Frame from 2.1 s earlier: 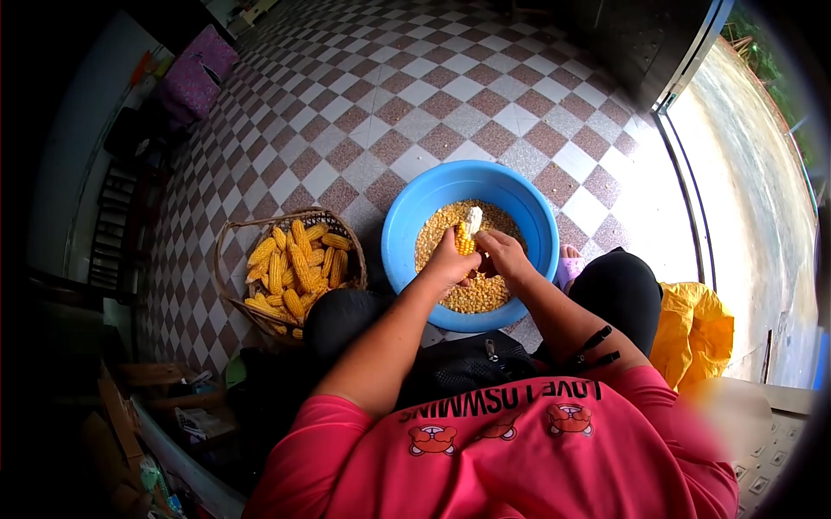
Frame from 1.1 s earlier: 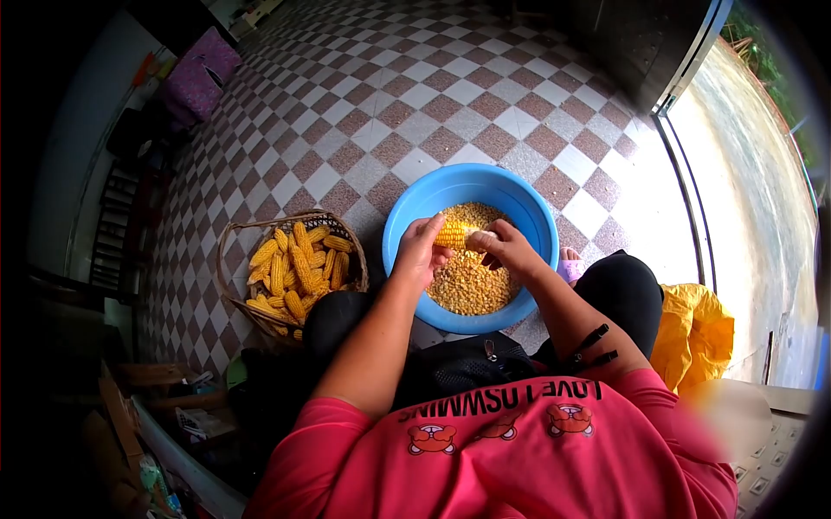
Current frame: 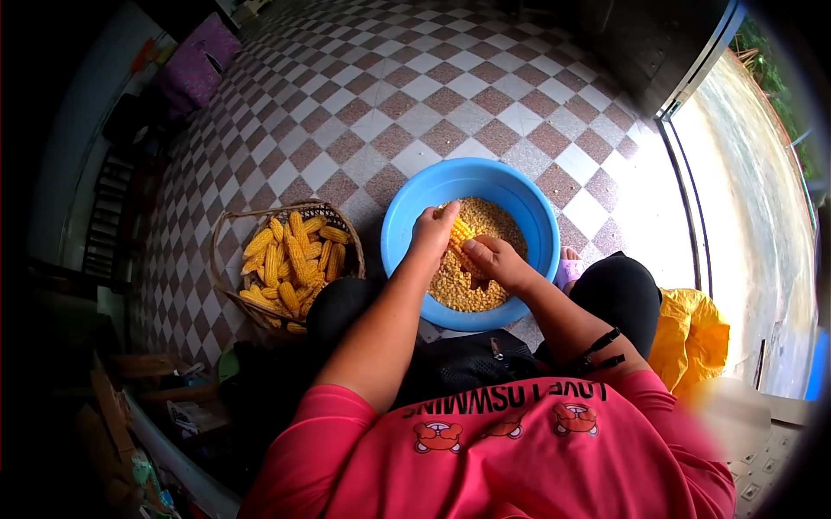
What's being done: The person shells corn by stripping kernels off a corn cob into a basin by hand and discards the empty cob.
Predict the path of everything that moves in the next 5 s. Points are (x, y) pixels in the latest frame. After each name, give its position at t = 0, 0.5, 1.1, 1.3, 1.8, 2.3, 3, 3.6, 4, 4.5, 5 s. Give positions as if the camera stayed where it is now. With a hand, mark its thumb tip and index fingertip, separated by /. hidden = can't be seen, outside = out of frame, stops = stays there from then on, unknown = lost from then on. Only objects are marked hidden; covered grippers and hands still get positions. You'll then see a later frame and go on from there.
left hand: (457, 201)/(449, 219) (458, 198)/(455, 216) (465, 202)/(466, 211) (468, 204)/(471, 211) (464, 209)/(469, 213) (463, 212)/(473, 213) (472, 209)/(470, 206) (465, 204)/(465, 208) (462, 205)/(451, 211) (465, 207)/(451, 214) (456, 203)/(452, 210)
right hand: (468, 242)/(468, 258) (470, 242)/(463, 253) (475, 245)/(465, 244) (471, 250)/(469, 241) (471, 238)/(468, 243) (476, 235)/(468, 243) (465, 246)/(476, 239) (481, 233)/(469, 236) (467, 237)/(468, 248) stops

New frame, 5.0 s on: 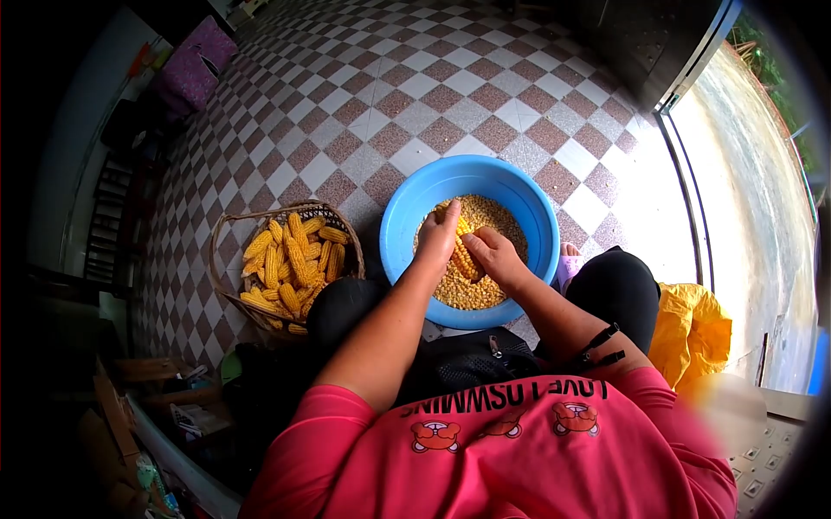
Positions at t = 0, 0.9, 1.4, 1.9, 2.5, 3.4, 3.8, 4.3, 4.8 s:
partly shelled yellow corn cob: (461, 240) (465, 241) (470, 240) (471, 238) stops
left hand: (453, 202)/(450, 208) (458, 204)/(452, 209) (456, 204)/(468, 211) (454, 203)/(471, 205) (458, 201)/(472, 201) (453, 200)/(470, 200) (449, 199)/(470, 202) (452, 199)/(460, 201) (459, 205)/(458, 206)

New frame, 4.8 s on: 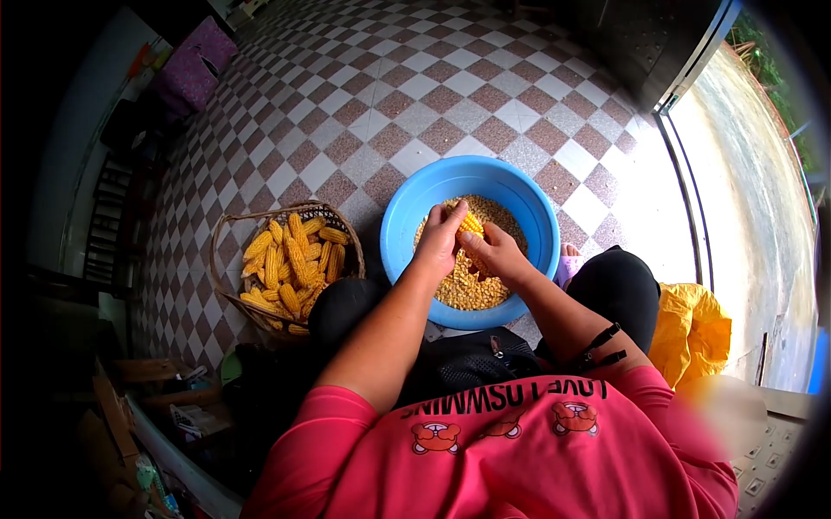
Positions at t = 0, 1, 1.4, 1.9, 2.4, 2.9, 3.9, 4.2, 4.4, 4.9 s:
partly shelled yellow corn cob: (470, 232) (464, 241) (464, 241) (464, 242) (471, 238) (481, 231) (488, 229) (488, 229) (488, 230) (481, 230)
left hand: (460, 205)/(459, 206) (455, 202)/(450, 206) (455, 203)/(448, 209) (453, 201)/(450, 207) (454, 201)/(471, 207) (483, 221)/(480, 223) (489, 237)/(484, 224) (485, 231)/(483, 221) (487, 234)/(484, 222) (475, 217)/(477, 219)
right hand: (467, 235)/(465, 239) (470, 236)/(475, 246) (468, 240)/(477, 243) (471, 237)/(475, 243) (472, 232)/(460, 240) (468, 246)/(480, 239) (475, 247)/(485, 235) stops

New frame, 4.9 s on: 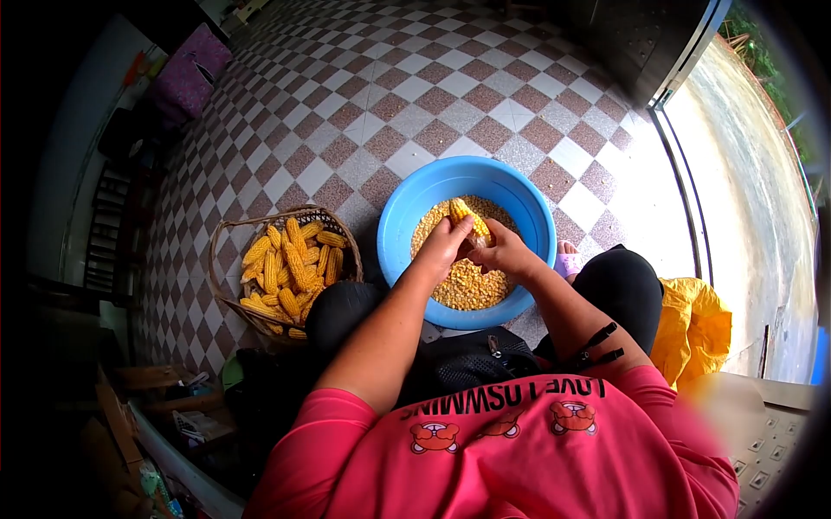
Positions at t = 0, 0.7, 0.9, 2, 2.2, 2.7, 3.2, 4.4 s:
left hand: (469, 217)/(471, 219) (471, 223)/(464, 228) (468, 223)/(473, 228) (463, 219)/(467, 226) (452, 211)/(463, 221) (464, 219)/(455, 227) (455, 211)/(457, 227) (464, 216)/(470, 218)
right hand: (469, 251)/(473, 233) (465, 245)/(478, 235) (467, 246)/(479, 232) (468, 250)/(477, 223) (463, 250)/(473, 216) (467, 258)/(469, 226) (465, 263)/(470, 233) (470, 258)/(466, 237)

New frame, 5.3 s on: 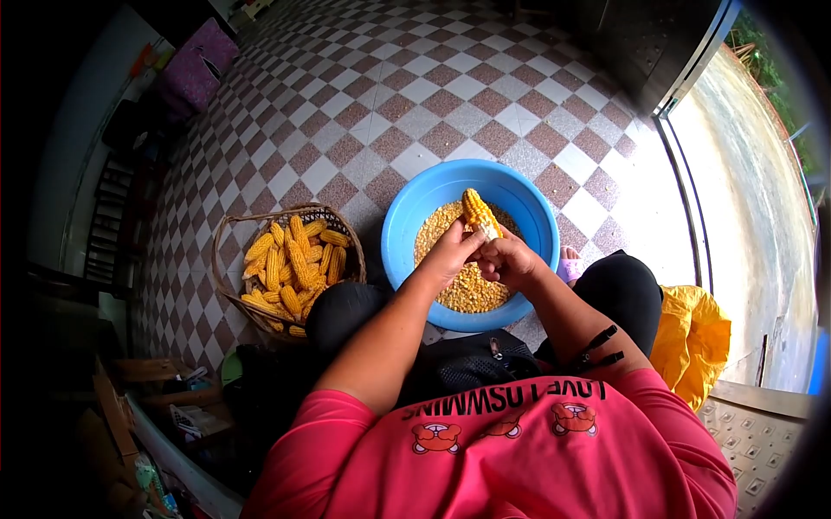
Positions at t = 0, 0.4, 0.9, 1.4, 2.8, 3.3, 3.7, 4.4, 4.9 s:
partly shelled yellow corn cob: (486, 226) (474, 224) (470, 230) (474, 229) (473, 230) (468, 230) (473, 233) stops
left hand: (484, 231)/(483, 217) (476, 230)/(468, 211) (473, 235)/(464, 216) (477, 243)/(461, 211) (476, 248)/(457, 217) (472, 247)/(455, 214) (478, 251)/(474, 224) (478, 251)/(462, 218) (480, 257)/(462, 219)
right hand: (487, 251)/(477, 232) (489, 215)/(479, 232) (478, 222)/(474, 239) (475, 225)/(474, 243) (465, 228)/(469, 235) (480, 235)/(473, 235) (474, 225)/(468, 237) stops

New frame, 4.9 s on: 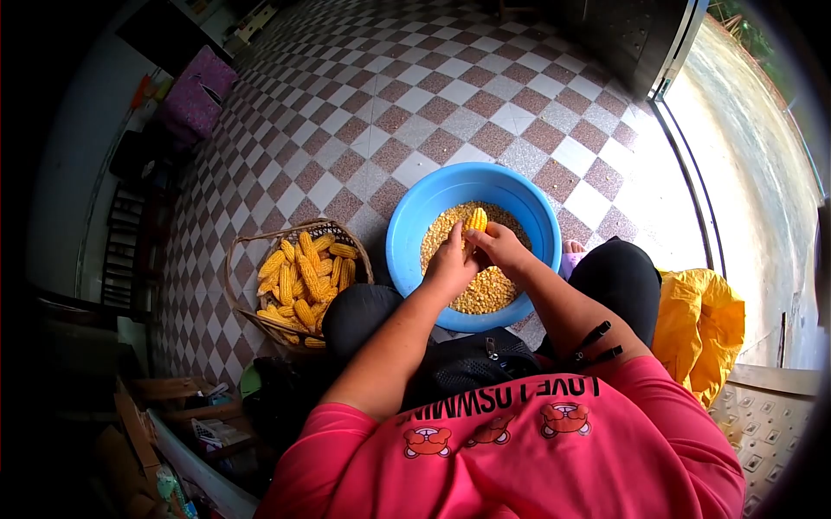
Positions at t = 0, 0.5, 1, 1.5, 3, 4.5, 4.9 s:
left hand: (477, 257)/(456, 222) (467, 250)/(449, 216) (481, 252)/(475, 238) (476, 251)/(468, 232) (478, 249)/(479, 230) (462, 223)/(468, 230) (455, 220)/(468, 221)
right hand: (469, 230)/(469, 238) (476, 231)/(468, 233) (468, 237)/(466, 236) (471, 229)/(471, 237) (473, 231)/(468, 233) (469, 261)/(478, 241) (473, 259)/(468, 242)

